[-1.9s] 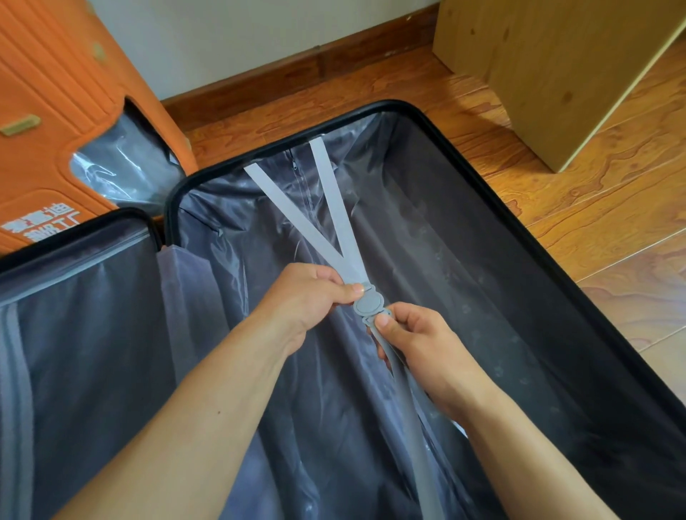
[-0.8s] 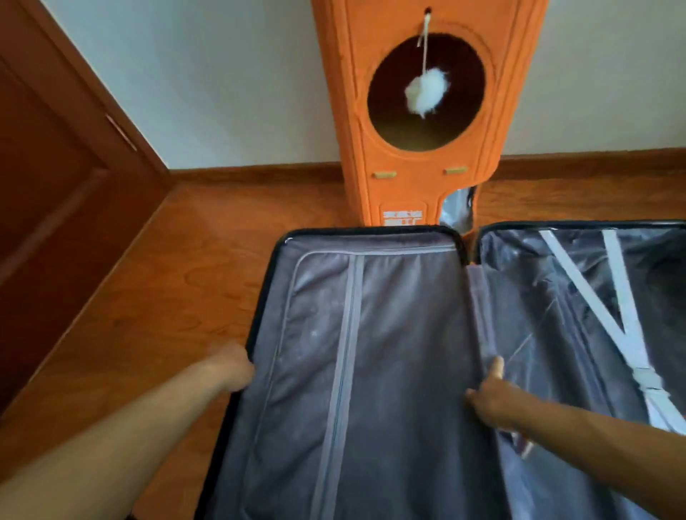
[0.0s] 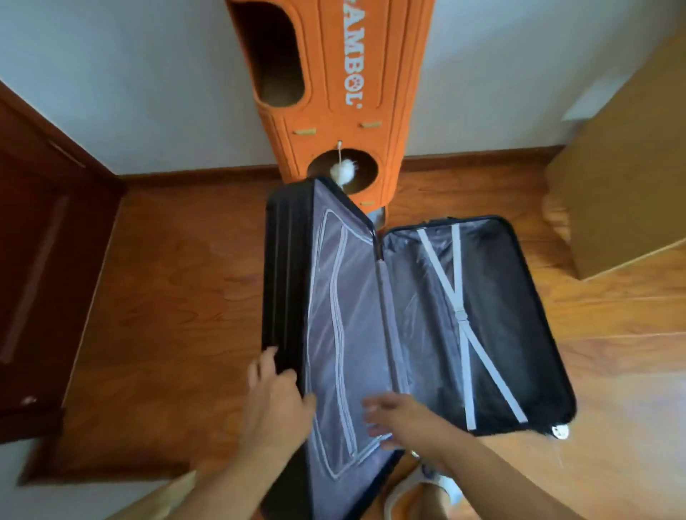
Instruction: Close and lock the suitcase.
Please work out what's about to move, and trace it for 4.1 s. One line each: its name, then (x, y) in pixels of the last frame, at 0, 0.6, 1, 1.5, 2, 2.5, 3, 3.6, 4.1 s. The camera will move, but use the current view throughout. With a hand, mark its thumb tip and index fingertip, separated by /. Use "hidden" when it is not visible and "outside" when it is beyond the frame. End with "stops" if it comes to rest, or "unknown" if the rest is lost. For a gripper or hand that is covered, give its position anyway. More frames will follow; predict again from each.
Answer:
black hard-shell suitcase: (391, 332) (519, 327) (523, 322) (501, 316) (489, 329) (511, 378) (513, 391) (522, 429) (491, 424)
left hand: (313, 386)/(301, 387) (527, 372)/(502, 333) (537, 391)/(528, 358) (453, 391)/(458, 366) (420, 405)/(471, 415) (498, 431)/(556, 445) (516, 461)/(573, 471) (488, 499)/(515, 496) (431, 508)/outside
right hand: (366, 418)/(359, 410) (593, 357)/(579, 366) (615, 357)/(604, 356) (582, 488)/(573, 479) (440, 501)/(442, 489) (449, 460)/(452, 455) (488, 447)/(479, 442) (497, 507)/(500, 502) (502, 517)/(506, 517)

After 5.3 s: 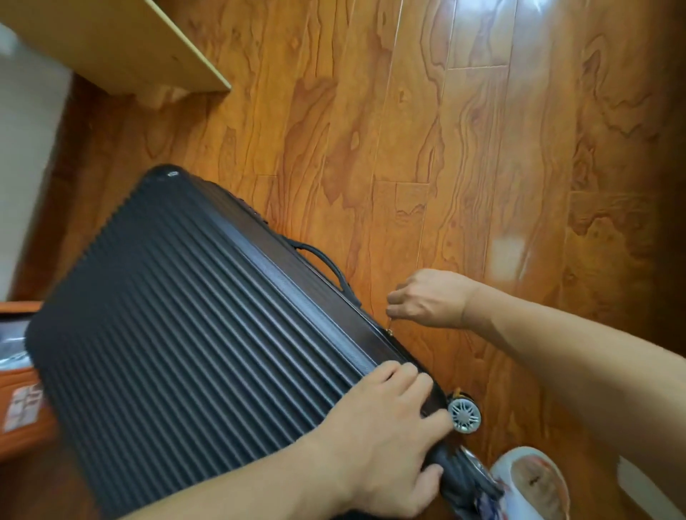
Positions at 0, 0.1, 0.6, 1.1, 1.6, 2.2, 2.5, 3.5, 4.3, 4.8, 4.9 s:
black hard-shell suitcase: (220, 359) (215, 363) (180, 399) (190, 380) (165, 304) (179, 322) (176, 310) (182, 317) (181, 286) (200, 307) (212, 300)
left hand: (440, 469)/(425, 423) (452, 491)/(438, 453) (217, 457)/(187, 413) (81, 412)/(86, 426) (219, 364)/(184, 315) (253, 408)/(202, 325) (256, 406)/(205, 326) (274, 397)/(247, 310) (262, 378)/(278, 300) (265, 195)/(259, 167) (292, 195)/(294, 185)
right hand: (399, 307)/(405, 311) (394, 304)/(396, 308) (355, 338)/(364, 349) (313, 449)/(360, 415) (317, 486)/(321, 442) (272, 441)/(274, 429) (276, 436)/(284, 409) (394, 274)/(385, 266) (364, 150)/(359, 173) (393, 286)/(401, 307) (427, 226)/(422, 234)

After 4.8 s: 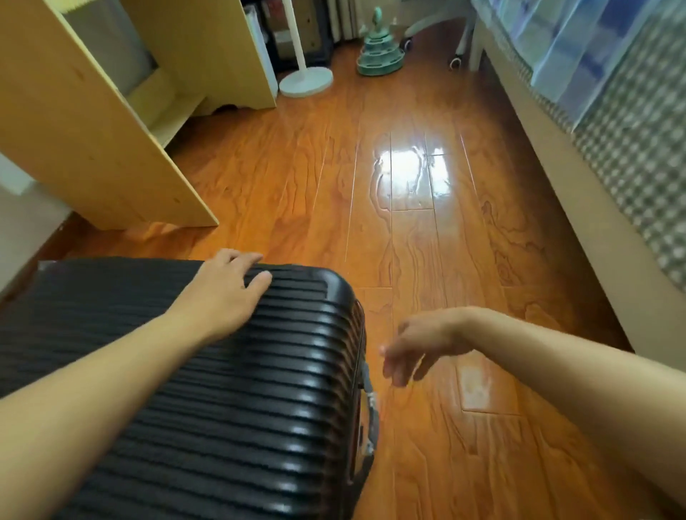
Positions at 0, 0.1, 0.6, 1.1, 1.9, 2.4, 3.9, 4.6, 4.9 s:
black hard-shell suitcase: (182, 386) (196, 380) (199, 381) (213, 377) (238, 351) (203, 373) (236, 307) (224, 320) (164, 354)
left hand: (267, 270)/(261, 253) (288, 273)/(287, 272) (280, 345)/(287, 347) (343, 392)/(332, 357) (359, 261)/(335, 224) outside/(364, 458) (342, 357)/(353, 289) (310, 448)/(310, 414) (226, 466)/(224, 426)
right hand: (381, 354)/(390, 378) (401, 304)/(397, 313) (326, 329)/(311, 335) (334, 368)/(337, 362) (381, 293)/(387, 298) (395, 360)/(384, 364) (442, 385)/(442, 388) (407, 357)/(407, 342) (436, 286)/(440, 275)

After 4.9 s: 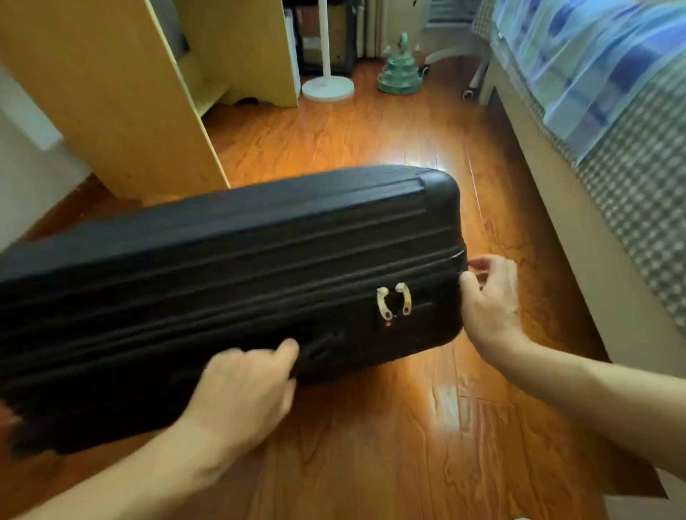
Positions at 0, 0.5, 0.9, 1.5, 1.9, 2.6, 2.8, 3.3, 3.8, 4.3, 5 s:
black hard-shell suitcase: (236, 295) (167, 228) (167, 239) (156, 261) (145, 276) (135, 288) (141, 286) (150, 275) (150, 266) (157, 270) (142, 271)
left hand: (278, 397)/(278, 364) (130, 181)/(129, 160) (129, 192)/(143, 160) (227, 308)/(170, 226) (221, 305)/(174, 245) (214, 315)/(163, 239) (212, 314)/(161, 240) (187, 242)/(195, 241) (187, 245)/(181, 260) (191, 247)/(181, 266) (175, 248)/(178, 261)
right hand: (468, 267)/(471, 258) (383, 165)/(376, 148) (315, 247)/(320, 217) (246, 229)/(210, 220) (237, 221)/(236, 230) (200, 252)/(185, 242) (214, 248)/(186, 247) (209, 251)/(190, 254) (239, 243)/(222, 241) (218, 235)/(205, 239) (233, 258)/(218, 259)

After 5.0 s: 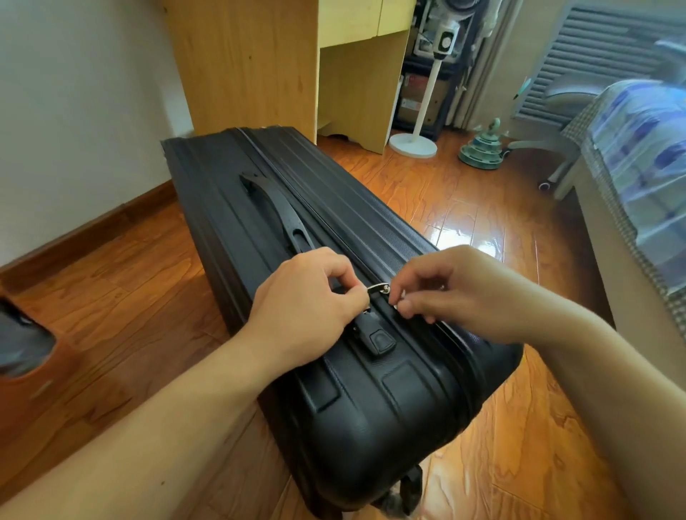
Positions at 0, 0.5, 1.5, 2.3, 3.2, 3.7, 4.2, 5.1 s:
left hand: (365, 286)/(359, 296) (364, 285)/(357, 297) (364, 285)/(364, 294) (347, 332)/(372, 299) (347, 332)/(375, 300) (345, 334)/(370, 313) (347, 335)/(374, 310) (356, 349)/(380, 293)
right hand: (400, 307)/(394, 305) (378, 284)/(369, 281) (380, 302)/(366, 298) (375, 304)/(368, 302) (398, 363)/(387, 338) (387, 356)/(400, 365) (393, 358)/(392, 360) (393, 354)/(397, 360)

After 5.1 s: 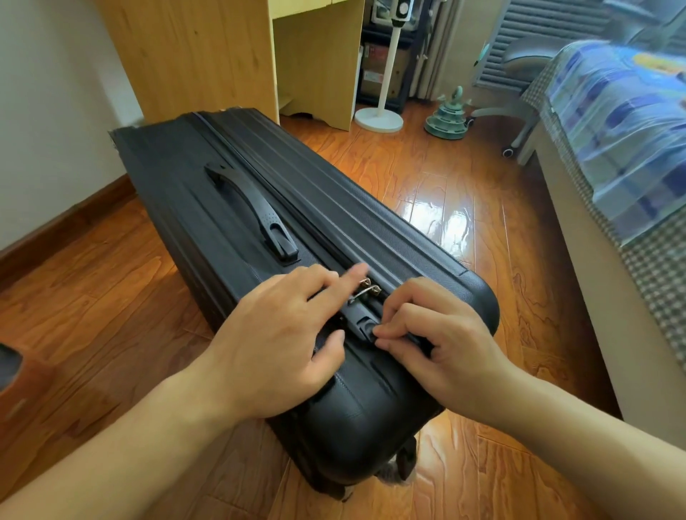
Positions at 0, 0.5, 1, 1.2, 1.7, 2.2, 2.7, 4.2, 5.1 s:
black hard-shell suitcase: (305, 273) (301, 276) (303, 275) (302, 276) (300, 279) (303, 277) (296, 279) (305, 250) outside
left hand: (341, 331)/(359, 273) (330, 327)/(356, 280) (325, 322)/(354, 285) (324, 324)/(356, 289) (323, 325)/(352, 301) (332, 330)/(355, 280) (319, 335)/(327, 289) (326, 318)/(344, 275) unknown
right hand: (377, 331)/(381, 336) (376, 333)/(382, 340) (378, 332)/(384, 339) (375, 331)/(382, 338) (378, 346)/(378, 346) (387, 301)/(376, 291) (358, 291)/(353, 293) (392, 452)/(384, 470) outside

